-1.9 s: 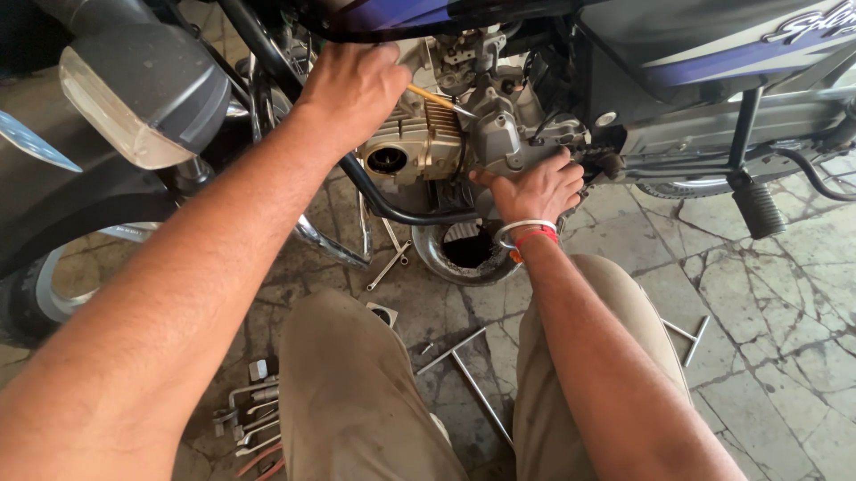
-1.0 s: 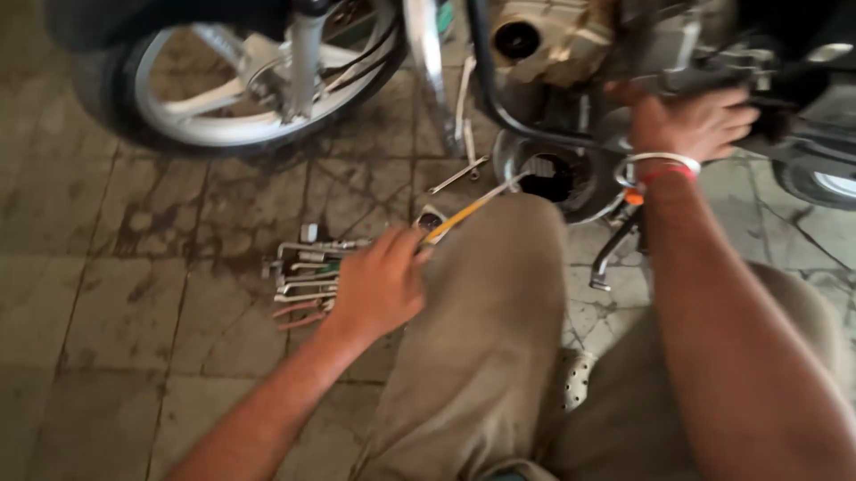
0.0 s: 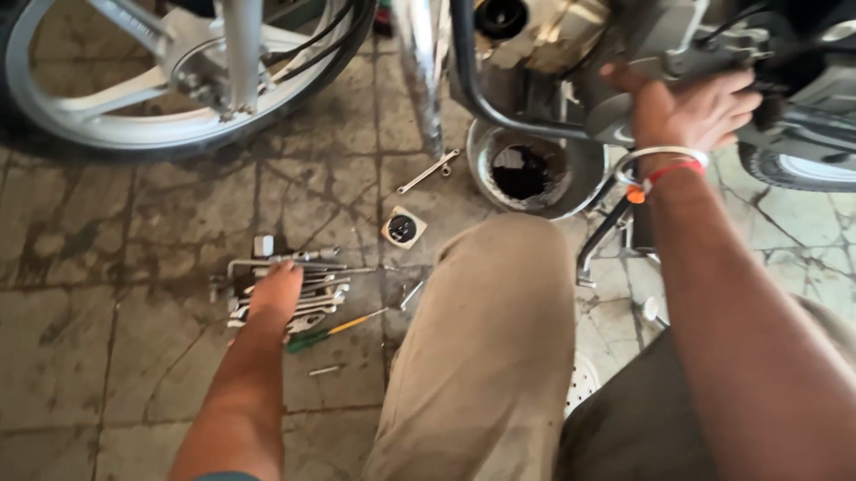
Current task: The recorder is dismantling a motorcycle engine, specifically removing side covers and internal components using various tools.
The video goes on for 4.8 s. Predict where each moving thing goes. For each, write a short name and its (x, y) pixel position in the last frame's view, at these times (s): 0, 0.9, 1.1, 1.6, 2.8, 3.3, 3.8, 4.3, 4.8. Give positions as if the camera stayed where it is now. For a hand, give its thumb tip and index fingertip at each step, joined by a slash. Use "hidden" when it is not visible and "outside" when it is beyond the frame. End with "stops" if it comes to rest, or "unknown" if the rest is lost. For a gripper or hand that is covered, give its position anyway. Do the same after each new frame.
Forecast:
small green-handled screwdriver: (355, 214) outside outside outside outside outside outside (579, 9) (549, 31)
grey engine side cover with stator coil: (658, 73) (652, 82) (652, 85) (650, 87) stops
left hand: (295, 279)/(296, 274) outside outside outside outside outside outside outside (541, 8)/(541, 3)
right hand: (611, 75)/(761, 79) (595, 87)/(719, 90) (596, 92)/(715, 94) (591, 92)/(714, 94) stops

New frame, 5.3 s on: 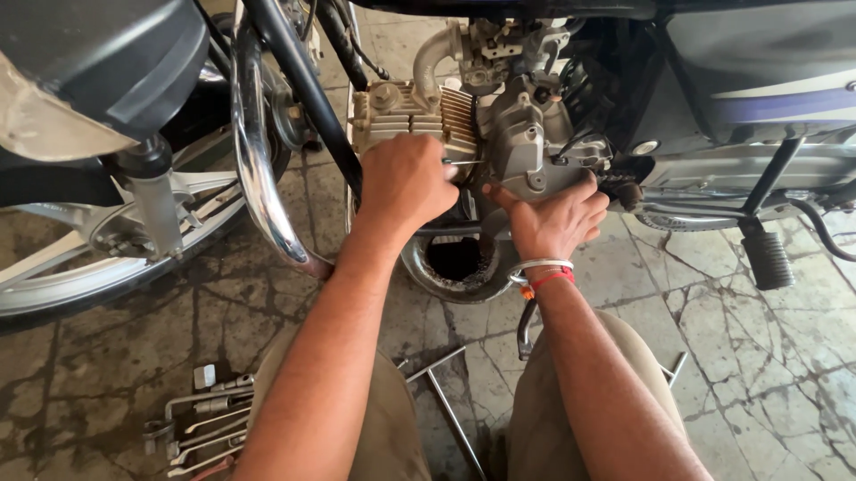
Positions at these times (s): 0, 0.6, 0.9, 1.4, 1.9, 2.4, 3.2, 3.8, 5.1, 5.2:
small green-handled screwdriver: (449, 163) (452, 173) (447, 157) (447, 175) (447, 173) (448, 175) (445, 167) (444, 164) (442, 142) (440, 142)
left hand: (449, 171)/(434, 167) (448, 178)/(440, 174) (444, 161)/(436, 156) (444, 173)/(440, 172) (448, 171)/(442, 172) (450, 172)/(445, 172) (445, 163)/(441, 160) (446, 160)/(441, 156) (445, 139)/(441, 135) (446, 140)/(440, 135)

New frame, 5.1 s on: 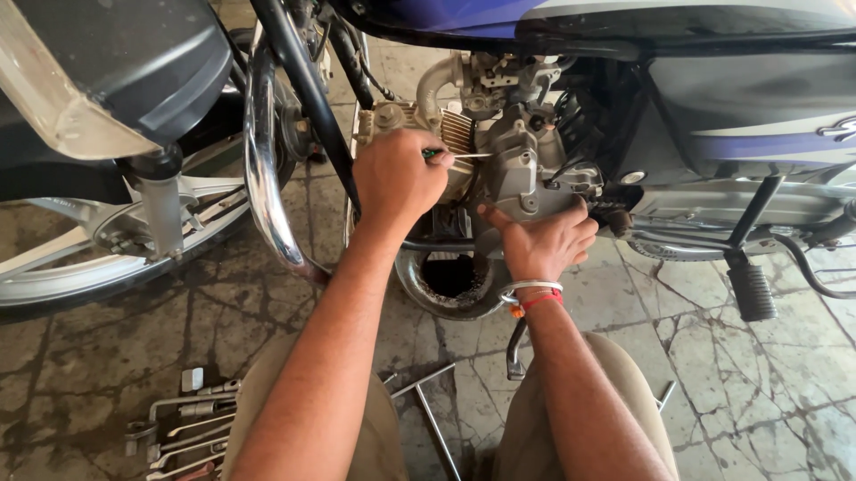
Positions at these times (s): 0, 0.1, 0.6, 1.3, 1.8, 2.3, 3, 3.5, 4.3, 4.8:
left hand: (446, 153)/(442, 148) (446, 154)/(441, 149) (447, 154)/(444, 150) (438, 146)/(444, 146) (443, 146)/(448, 143) (444, 146)/(445, 146) (440, 131)/(449, 135) (443, 136)/(451, 136) (451, 164)/(449, 165) (449, 150)/(452, 152)

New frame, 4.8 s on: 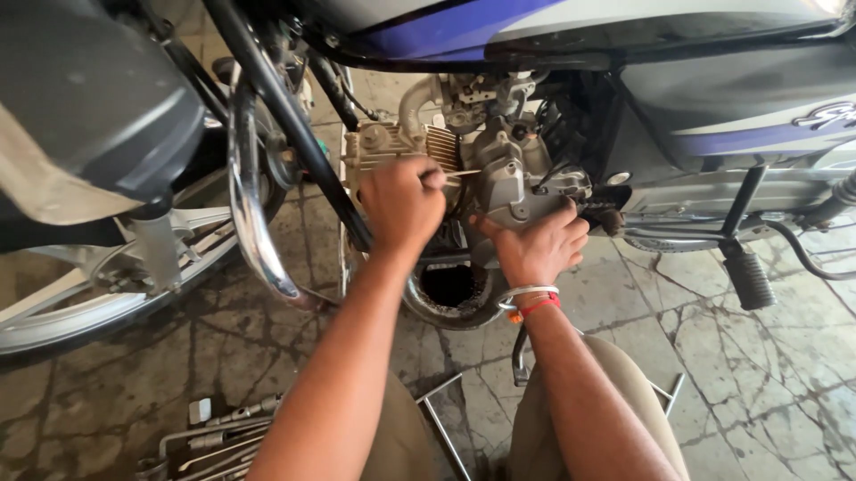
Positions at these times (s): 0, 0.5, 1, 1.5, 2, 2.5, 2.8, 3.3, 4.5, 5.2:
small green-handled screwdriver: (441, 175) (441, 172) (446, 181) (452, 182) (447, 186) (493, 193) (489, 210) (463, 245) (453, 377) (464, 408)
grey engine side cover with stator coil: (518, 207) (517, 206) (517, 206) (519, 205) (516, 207) (526, 205) (531, 207) (524, 212) (608, 243) (605, 245)
left hand: (435, 167)/(439, 169) (436, 167)/(440, 167) (439, 175)/(439, 175) (441, 185)/(439, 182) (441, 184)/(440, 183) (492, 200)/(489, 213) (473, 201)/(465, 222) (441, 224)/(439, 245) (449, 385)/(432, 377) (490, 360)/(473, 361)
right hand: (477, 220)/(573, 204) (474, 220)/(573, 205) (475, 220)/(574, 204) (476, 221)/(572, 204) (476, 224)/(568, 205) (502, 219)/(573, 203) (485, 224)/(585, 205) (477, 240)/(572, 204) (661, 256)/(619, 217) (659, 257)/(619, 220)

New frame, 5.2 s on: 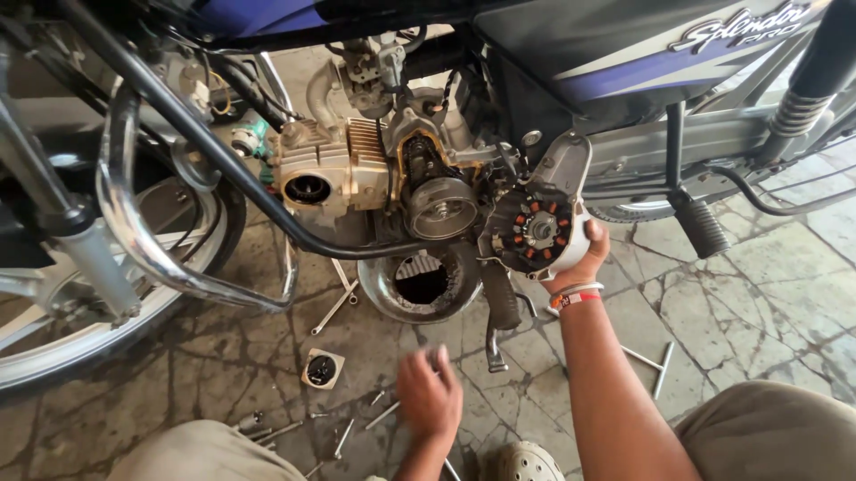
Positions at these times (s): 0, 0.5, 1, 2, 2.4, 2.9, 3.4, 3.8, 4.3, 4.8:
small green-handled screwdriver: (426, 396) (433, 423) stops
grey engine side cover with stator coil: (540, 220) (542, 219) (543, 215) (562, 230) (570, 234) (567, 234) (570, 234) (572, 231) (574, 231) (559, 229)
left hand: (446, 350)/(431, 354) (519, 175)/(497, 152) (518, 168)/(502, 154) (483, 204)/(487, 186) (484, 180)/(486, 179) (495, 199)/(496, 186) (484, 179)/(496, 186) (485, 174)/(500, 178) (498, 194)/(498, 206) (500, 208)/(502, 232)
right hand: (591, 224)/(552, 194) (575, 221)/(550, 198) (570, 224)/(547, 193) (624, 232)/(573, 209) (629, 237)/(574, 214) (625, 242)/(571, 216) (628, 237)/(575, 212) (629, 232)/(576, 209) (629, 231)/(584, 208) (599, 254)/(564, 238)

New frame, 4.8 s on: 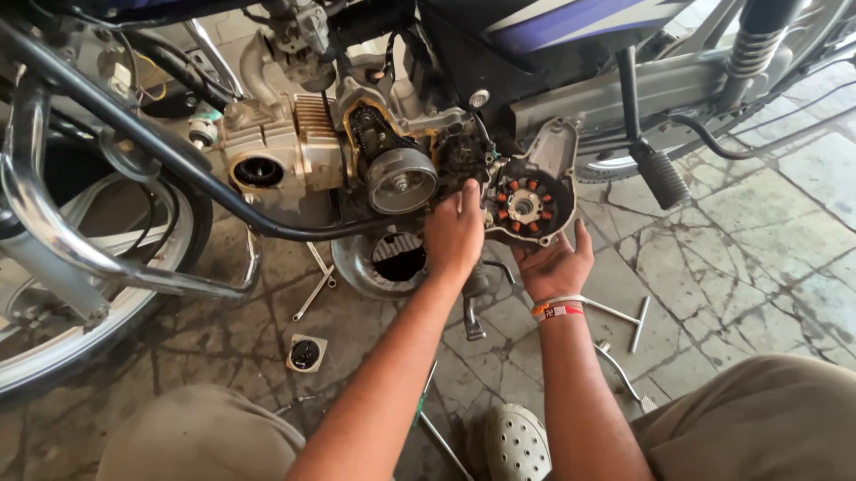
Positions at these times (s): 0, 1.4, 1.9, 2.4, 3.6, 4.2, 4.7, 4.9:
grey engine side cover with stator coil: (530, 198) (414, 243) (414, 243) (414, 243) (555, 168) (541, 171) (499, 227) (499, 227)
left hand: (471, 182)/(477, 207) (283, 257)/(268, 269) (282, 255)/(265, 265) (286, 265)/(269, 280) (293, 323)/(271, 324) (261, 329)/(234, 330) (226, 319)/(184, 313) (246, 308)/(206, 304)
right hand: (580, 222)/(544, 208) (341, 403)/(322, 402) (323, 382)/(309, 371) (306, 352)/(293, 355) (557, 158)/(570, 139) (565, 133)/(569, 125) (416, 396)/(443, 389) (424, 373)/(451, 369)

